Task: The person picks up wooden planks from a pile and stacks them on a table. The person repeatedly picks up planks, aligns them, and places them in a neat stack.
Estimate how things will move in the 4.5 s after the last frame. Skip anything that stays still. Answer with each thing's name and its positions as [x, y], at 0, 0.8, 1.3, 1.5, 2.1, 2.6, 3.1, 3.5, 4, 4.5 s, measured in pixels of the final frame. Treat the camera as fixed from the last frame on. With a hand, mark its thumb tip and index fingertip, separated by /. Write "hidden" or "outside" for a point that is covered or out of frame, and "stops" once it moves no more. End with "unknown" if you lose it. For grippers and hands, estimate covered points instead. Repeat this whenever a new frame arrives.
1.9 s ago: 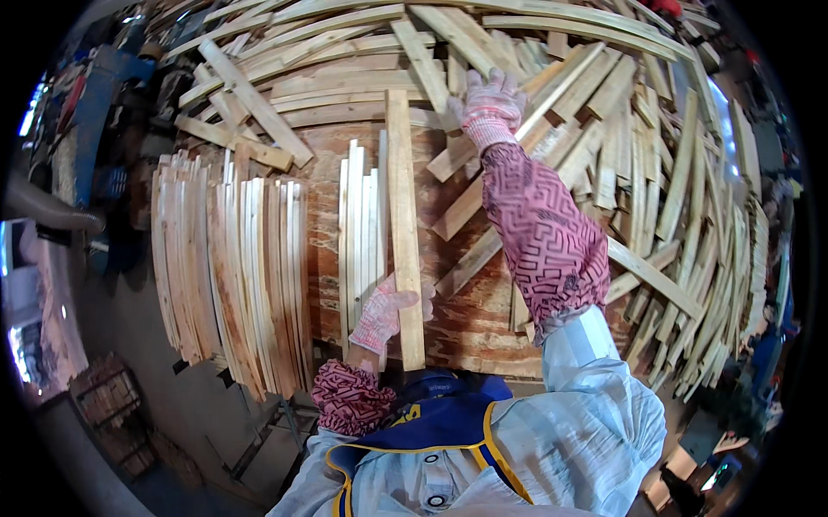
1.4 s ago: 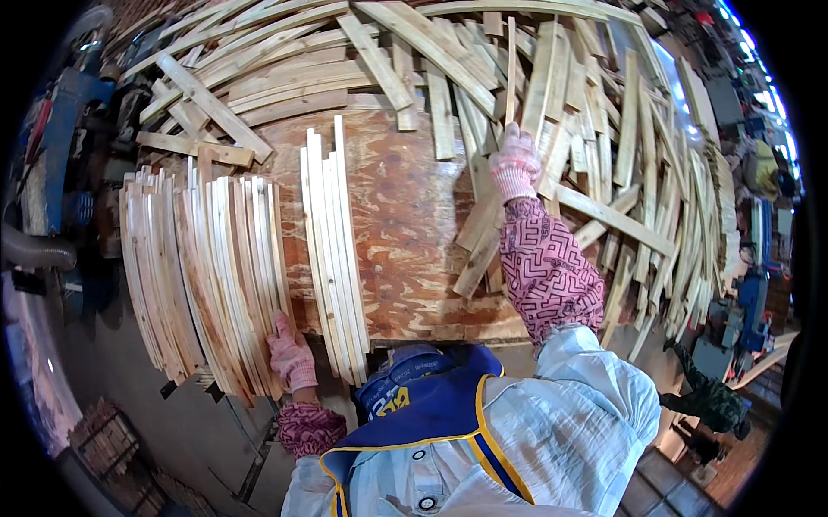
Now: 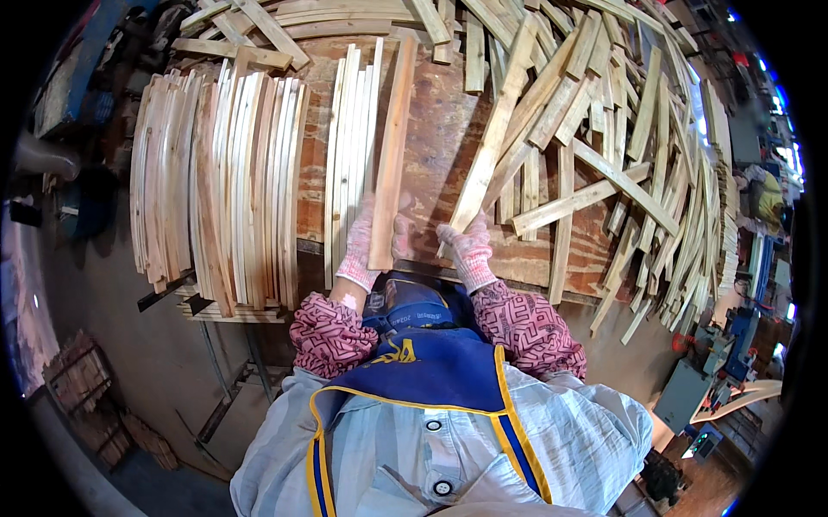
reddish wooden plank: [393, 153] [377, 171] [377, 171] [377, 171] hidden hidden hidden hidden hidden hidden
pale wooden plank: [495, 129] [474, 122] [338, 168] [258, 184] hidden hidden hidden hidden hidden hidden
knotty wooden plank: hidden [550, 134] [550, 134] [550, 134] [491, 155] [454, 151] [433, 162] [427, 168] [636, 477] hidden
orange-tan wooden plank: [537, 97] [537, 97] [537, 97] [537, 97] [537, 97] [548, 82] [469, 172] [441, 179] [435, 177] [394, 187]
left hand: [368, 198]/[404, 202] [450, 238]/[432, 196] [319, 194]/[309, 183] [270, 224]/[257, 215] [405, 216]/[395, 191] [411, 259]/[411, 248] [405, 256]/[403, 244] [404, 256]/[404, 238] [405, 206]/[394, 168] [379, 198]/[375, 171]
right hand: [438, 231]/[462, 213] [472, 191]/[476, 182] [434, 161]/[438, 129] [489, 176]/[514, 154] [482, 192]/[484, 186] [481, 140]/[519, 134] [426, 253]/[424, 241] [408, 275]/[407, 276] [586, 396]/[582, 394] [599, 454]/[595, 456]

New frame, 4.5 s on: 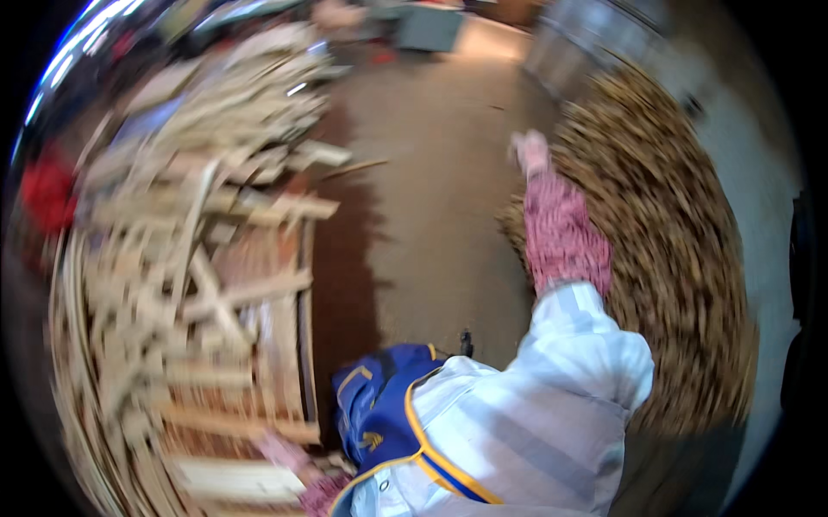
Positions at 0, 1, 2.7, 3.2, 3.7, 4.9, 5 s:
orange-tan wooden plank: [239, 424] [218, 405] outside hidden hidden hidden hidden
tan wooden plank: [228, 289] [228, 289] [278, 317] [299, 351] [300, 415] [223, 399] [223, 393]
left hand: [275, 422]/[254, 422] [290, 387]/[284, 388] outside outside [334, 427]/[330, 423] [271, 406]/[260, 403] [275, 407]/[269, 399]
right hand: [525, 137]/[531, 139] [306, 412]/[303, 401] [306, 356]/[303, 335] [339, 372]/[335, 368] [338, 423]/[339, 423] [184, 345]/[178, 331] [152, 301]/[137, 283]

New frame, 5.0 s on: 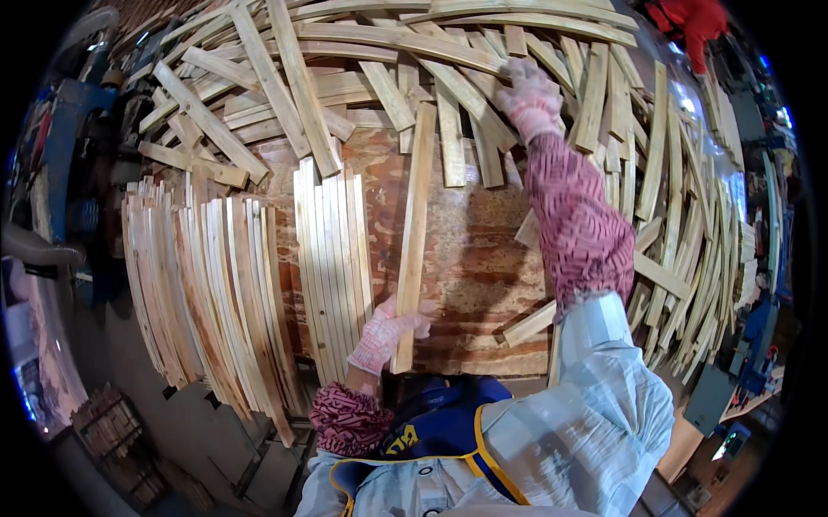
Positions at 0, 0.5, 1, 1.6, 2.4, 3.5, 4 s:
tan wooden plank: [414, 237] [371, 267] [253, 309] hidden hidden hidden hidden
pinkish wooden plank: [408, 41] [436, 153] [465, 235] [437, 225] [442, 218] [408, 266] [394, 259]
yellowish wooden plank: [303, 80] [303, 80] [303, 80] [303, 80] [303, 80] [303, 80] [327, 94]
left hand: [418, 315]/[422, 296] [390, 343]/[392, 336] [266, 364]/[259, 351] [237, 345]/[228, 335] [236, 358]/[234, 346] [332, 356]/[308, 337] [383, 347]/[348, 329]
right hand: [492, 94]/[508, 66] [471, 251]/[490, 216] [453, 307]/[478, 287] [436, 317]/[463, 297] [441, 310]/[463, 290] [398, 358]/[414, 320] [331, 168]/[363, 143]

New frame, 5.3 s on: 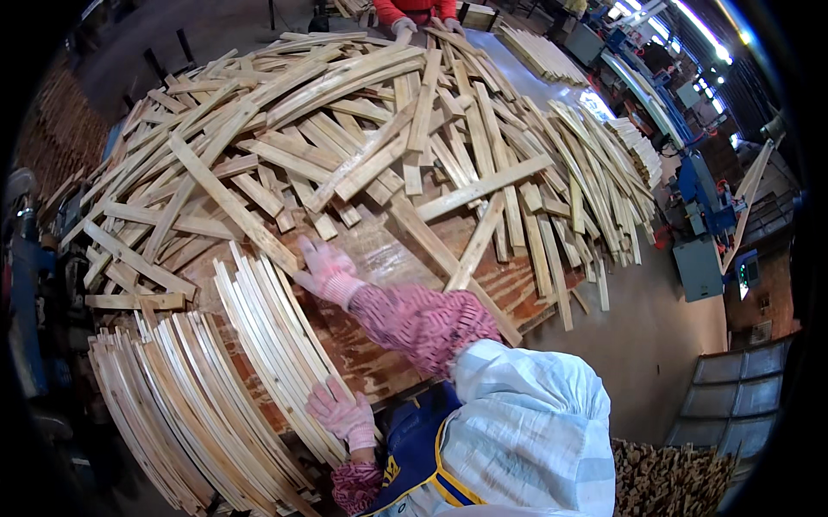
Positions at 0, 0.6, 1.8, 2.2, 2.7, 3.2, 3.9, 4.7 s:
yellowish wooden plank: [235, 207] [278, 236] [331, 357] [331, 357] hidden hidden hidden hidden
bundle of aligned planks: [278, 349] [278, 349] [278, 349] [307, 364] [312, 362] [310, 362] [316, 365] [304, 357]
left hand: [358, 396]/[327, 381] [359, 398]/[333, 381] [238, 461]/[204, 449] [280, 437]/[261, 425] [323, 426]/[301, 415] [256, 479]/[230, 467] [332, 427]/[313, 416] [340, 432]/[312, 415]
right hand: [297, 279]/[304, 249] [323, 270]/[310, 275] [381, 354]/[376, 339] [345, 373]/[348, 351] [356, 388]/[354, 363] [363, 386]/[355, 368] [370, 382]/[363, 367] [364, 380]/[360, 366]

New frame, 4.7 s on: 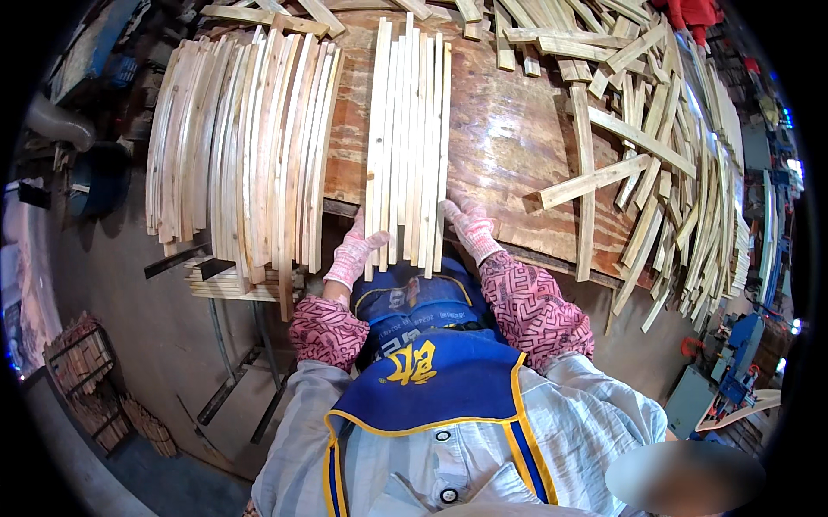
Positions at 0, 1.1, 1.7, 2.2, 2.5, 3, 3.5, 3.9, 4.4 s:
bundle of aligned planks: [408, 145] [424, 145] [415, 165] [414, 179] [417, 187] [418, 182] [424, 148] [421, 174] [419, 188]
peach wooden plank: hidden hidden hidden hidden [384, 188] [369, 178] [302, 173] [381, 181] [390, 183]
left hand: [388, 234]/[370, 204] [404, 173]/[398, 158] [378, 186]/[373, 179] [365, 242]/[369, 241] [369, 238]/[372, 230] [377, 222]/[369, 204] [329, 274]/[305, 245] [388, 227]/[369, 207] [431, 293]/[431, 293]
right hand: [445, 204]/[447, 191] [464, 167]/[454, 163] [462, 174]/[458, 165] [472, 286]/[462, 280] [437, 302]/[428, 295] [437, 294]/[434, 286] [332, 218]/[351, 190] [478, 207]/[480, 196] [454, 235]/[463, 214]

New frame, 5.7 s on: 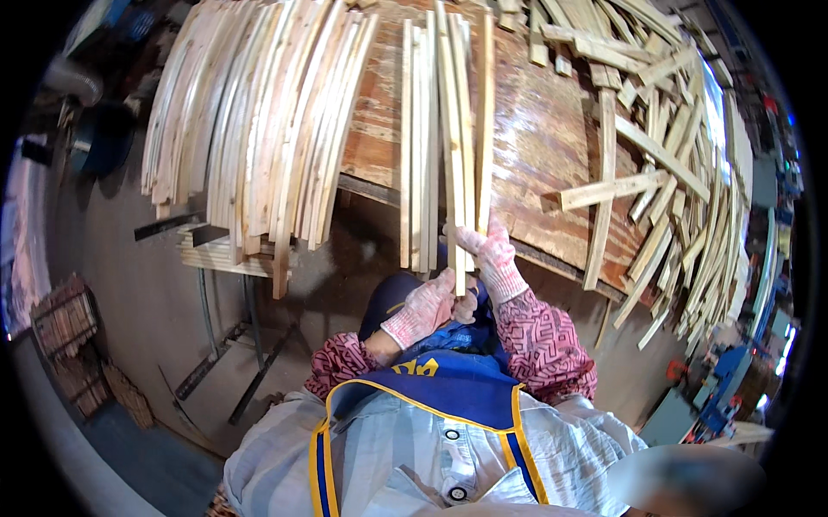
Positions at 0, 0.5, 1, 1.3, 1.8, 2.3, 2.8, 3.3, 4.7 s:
bundle of aligned planks: [420, 145] [420, 145] [420, 145] [415, 108] [430, 114] [440, 118] [431, 124] [416, 116] [415, 49]
small bunch of pale planks: [459, 142] [398, 106] [283, 98] [284, 91] [273, 104] [274, 101] [260, 109] [268, 106] hidden
left hand: [448, 270]/[473, 284] [278, 163]/[248, 147] [305, 143]/[253, 110] [303, 142]/[260, 100] [284, 144]/[246, 101] [281, 147]/[242, 103] [277, 139]/[238, 102] [426, 187]/[398, 139] [462, 10]/[460, 13]
right hand: [457, 229]/[461, 206] [380, 211]/[393, 170] [275, 221]/[311, 180] [384, 166]/[418, 128] [404, 158]/[457, 122] [425, 153]/[465, 121] [419, 152]/[463, 116] [423, 141]/[453, 129] outside

